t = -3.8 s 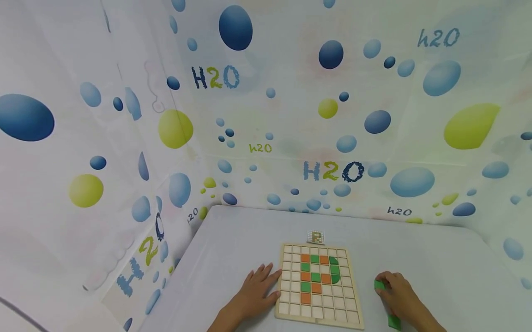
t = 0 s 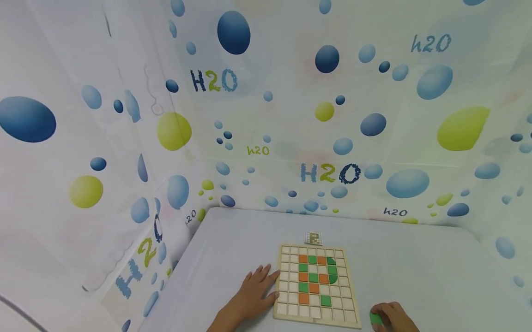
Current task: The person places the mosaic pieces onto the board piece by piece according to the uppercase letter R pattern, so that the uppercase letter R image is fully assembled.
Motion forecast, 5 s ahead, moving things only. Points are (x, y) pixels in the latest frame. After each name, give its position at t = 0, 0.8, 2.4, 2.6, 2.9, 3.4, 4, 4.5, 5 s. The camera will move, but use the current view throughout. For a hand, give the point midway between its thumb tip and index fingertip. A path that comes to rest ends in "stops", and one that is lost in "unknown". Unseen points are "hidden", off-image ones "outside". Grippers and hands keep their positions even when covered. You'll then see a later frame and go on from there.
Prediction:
green square mosaic tile: (376, 319) (347, 295) (305, 310) stops
orange square mosaic tile: (393, 308) (393, 308) (393, 308) (393, 308) (393, 308) (393, 308) (383, 299) (367, 301) (347, 305)
right hand: (364, 319) (337, 296) (296, 316) (297, 315) (319, 306) (383, 308) (374, 299) (357, 300) (337, 304)

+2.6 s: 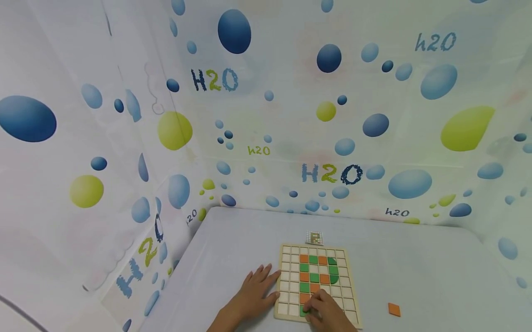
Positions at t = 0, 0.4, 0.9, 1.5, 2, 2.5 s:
orange square mosaic tile: (394, 310) (394, 310) (393, 309) (384, 300) (368, 302) (348, 307)
right hand: (298, 316) (319, 307) (384, 309) (374, 300) (358, 301) (337, 305)

